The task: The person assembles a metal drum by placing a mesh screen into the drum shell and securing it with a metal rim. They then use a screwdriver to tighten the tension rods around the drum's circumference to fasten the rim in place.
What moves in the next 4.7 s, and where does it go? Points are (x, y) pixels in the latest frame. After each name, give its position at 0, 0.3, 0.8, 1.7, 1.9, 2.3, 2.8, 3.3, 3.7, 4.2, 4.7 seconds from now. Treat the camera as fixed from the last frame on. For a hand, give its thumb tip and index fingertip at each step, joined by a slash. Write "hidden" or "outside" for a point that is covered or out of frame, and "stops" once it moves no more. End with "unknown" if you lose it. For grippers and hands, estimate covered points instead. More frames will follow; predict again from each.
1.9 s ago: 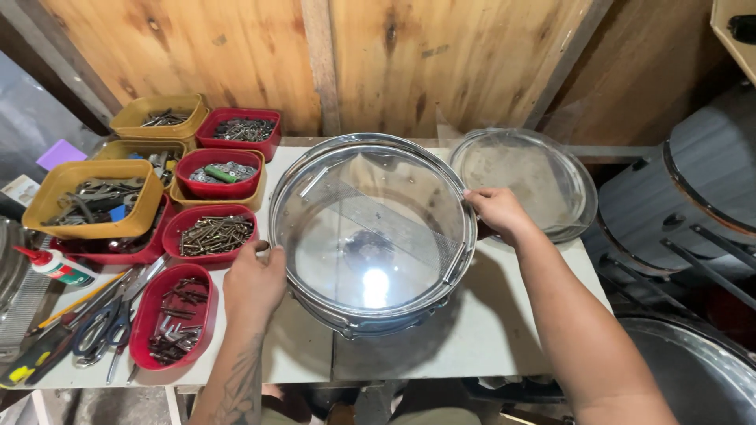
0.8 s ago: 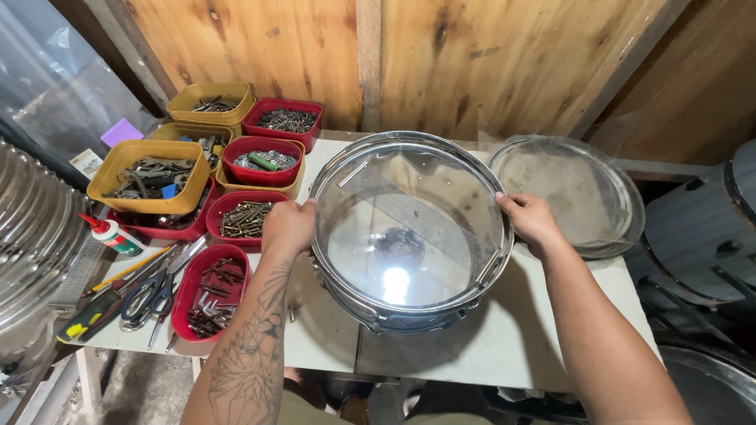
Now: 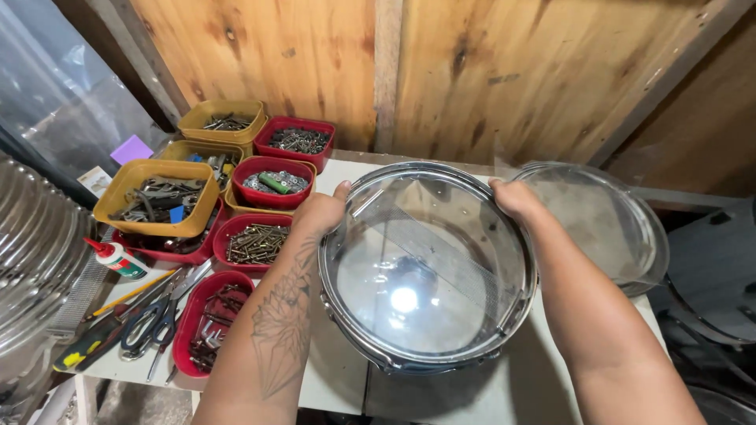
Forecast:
metal snare drum shell: (425, 274) (423, 270) (418, 266) (414, 269) (419, 267) (412, 264) stops
snare wire mesh strip: (435, 254) (435, 254) (435, 254) (435, 254) (435, 254) (430, 247) (432, 251) (426, 247) (428, 240) stops
left hand: (346, 182)/(322, 205) (346, 180)/(321, 206) (345, 181)/(320, 206) (341, 184)/(326, 203) (341, 180)/(330, 182) (490, 318)/(518, 325) (493, 324)/(504, 326) (514, 336)/(510, 293) (516, 285)/(503, 274) (522, 284)/(509, 279) (522, 282)/(506, 278)
right hand: (490, 180)/(502, 193) (491, 180)/(500, 195) (506, 187)/(505, 200) (523, 212)/(522, 230) (525, 214)/(524, 231) (521, 214)/(525, 230) (521, 215)/(521, 232) (518, 262)/(518, 268) (526, 265)/(523, 269) (520, 266)/(526, 272) (527, 265)/(533, 270)

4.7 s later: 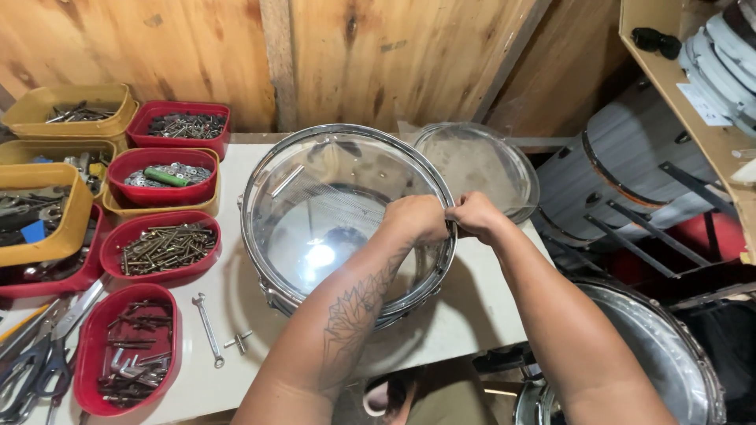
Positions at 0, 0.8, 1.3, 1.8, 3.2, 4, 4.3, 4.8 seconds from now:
chrome drum rim with clear head: (348, 221) (347, 223) (345, 224) (345, 224) (369, 226) (365, 220) (366, 218) (355, 230)
snare wire mesh strip: (358, 205) (357, 210) (356, 211) (355, 210) (373, 220) stops
left hand: (448, 220)/(433, 222) (442, 219)/(431, 224) (439, 226)/(430, 227) (437, 224)/(427, 226) (410, 303)/(413, 300) (269, 254)/(271, 263) (344, 296)/(335, 292) (283, 266)/(259, 266)
right hand: (444, 214)/(449, 216) (440, 202)/(448, 220) (438, 203)/(448, 219) (440, 213)/(454, 220) (451, 308)/(448, 302) (425, 291)/(421, 288) (435, 233)/(433, 228) (459, 218)/(454, 223)

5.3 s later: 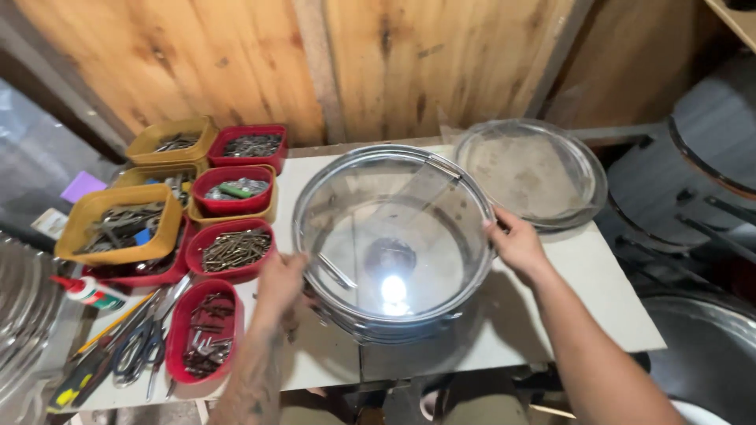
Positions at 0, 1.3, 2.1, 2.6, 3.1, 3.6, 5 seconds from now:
metal snare drum shell: (392, 246) (425, 257) (425, 257) (425, 257) (425, 257) (425, 257) (388, 250)
chrome drum rim with clear head: (393, 234) (424, 253) (424, 253) (424, 253) (424, 253) (424, 253) (388, 239)
snare wire mesh strip: (392, 215) (417, 241) (419, 243) (421, 244) (421, 242) (420, 243) (383, 231)
left hand: (323, 255)/(311, 270) (421, 359)/(422, 318) (424, 357)/(424, 322) (420, 358)/(421, 319) (424, 360)/(421, 321) (432, 354)/(412, 305) (429, 312)/(448, 340)
right hand: (486, 221)/(489, 205) (431, 359)/(465, 311) (433, 363)/(474, 321) (431, 362)/(471, 321) (433, 363)/(470, 318) (437, 363)/(461, 301) (469, 192)/(483, 194)

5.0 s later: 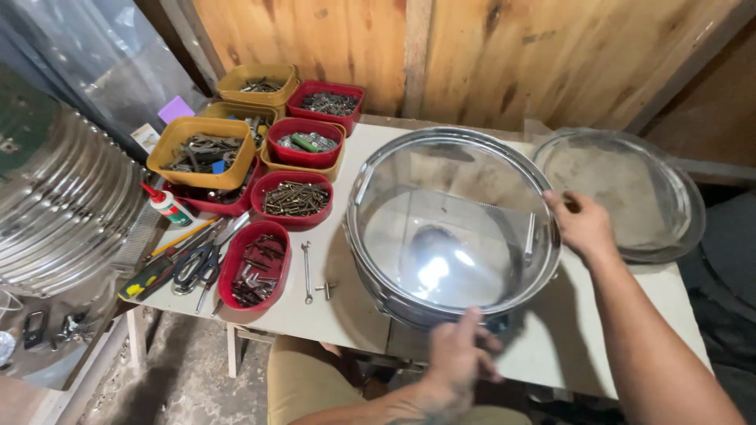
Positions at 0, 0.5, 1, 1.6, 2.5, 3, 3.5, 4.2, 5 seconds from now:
metal snare drum shell: (451, 234) (465, 235) (470, 245) stops
chrome drum rim with clear head: (455, 222) (470, 224) (472, 239) (472, 239) (472, 239) (472, 239) (472, 239) (472, 239) (480, 242)
snare wire mesh strip: (445, 213) (445, 213) (460, 213) (467, 231) (466, 235) (461, 227) (474, 187) (427, 143) (479, 226)
left hand: (477, 306)/(491, 339) (362, 203)/(354, 204) (373, 222)/(364, 221) (357, 285)/(358, 278) (377, 263)/(365, 248) (364, 238)/(367, 204) (373, 230)/(377, 213) (369, 235)/(368, 247) (361, 271)/(365, 262)
right hand: (547, 195)/(560, 202) (557, 241)/(576, 218) (545, 242)/(549, 198) (559, 247)/(537, 209) (553, 256)/(544, 202) (560, 252)/(557, 193) (564, 148)/(571, 98) (502, 72)/(491, 53) (567, 214)/(578, 197)

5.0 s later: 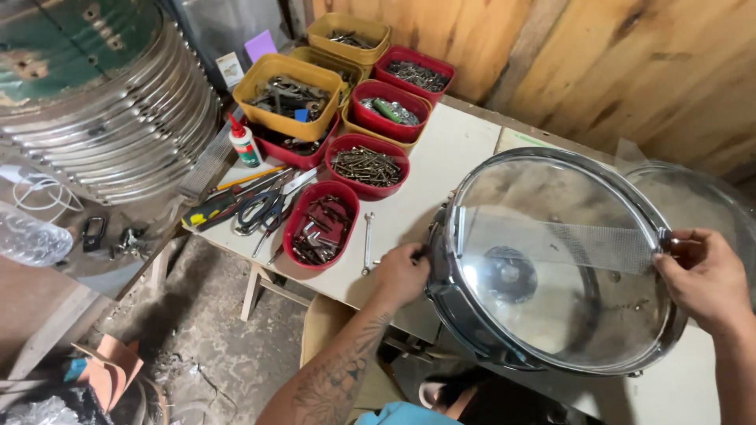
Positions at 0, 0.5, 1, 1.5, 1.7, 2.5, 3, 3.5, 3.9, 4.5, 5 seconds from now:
chrome drum rim with clear head: (566, 260) (569, 261) (563, 259) (566, 261) (566, 260) (576, 268) (576, 266) (575, 265) (575, 264) (574, 265) (582, 271)
snare wire mesh strip: (560, 242) (576, 243) (581, 253) (574, 266) (570, 262) (553, 244) (558, 249) (558, 268) (559, 274) (552, 248) (549, 227)
left hand: (427, 258)/(429, 250) (426, 273)/(427, 262) (446, 274)/(443, 284) (479, 282)/(451, 281) (484, 282)/(450, 279) (474, 268)/(450, 288) (471, 268)/(444, 270) (468, 263)/(448, 274) (470, 263)/(448, 273) (475, 266)/(458, 294) (474, 275)/(452, 296)
right hand: (659, 253)/(675, 238) (667, 244)/(687, 233) (674, 264)/(699, 245) (677, 278)/(689, 259) (673, 278)/(684, 261) (659, 245)/(671, 235) (657, 253)/(670, 240) (635, 285)/(645, 287) (647, 309)/(654, 305) (650, 247)/(648, 279) (650, 206)/(658, 233)

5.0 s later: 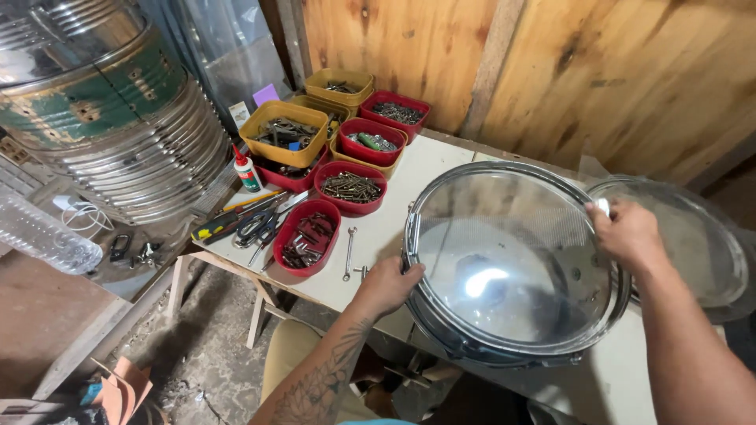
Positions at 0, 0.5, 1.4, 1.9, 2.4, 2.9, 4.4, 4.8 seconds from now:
snare wire mesh strip: (508, 231) (514, 246) (506, 234) (509, 245) (510, 250) (509, 245) stops
left hand: (422, 263)/(406, 284) (414, 266)/(402, 274) (417, 269)/(411, 270) (418, 265)/(406, 282) (422, 263)/(415, 279) (419, 246)/(409, 267) (420, 233)/(401, 242) (424, 228)/(405, 248)
right hand: (589, 205)/(604, 230) (596, 239)/(598, 250) (585, 217)/(601, 235) (589, 240)/(610, 266) (591, 249)/(610, 270) (590, 248)/(606, 268) (585, 250)/(602, 265) (585, 245)/(599, 266)

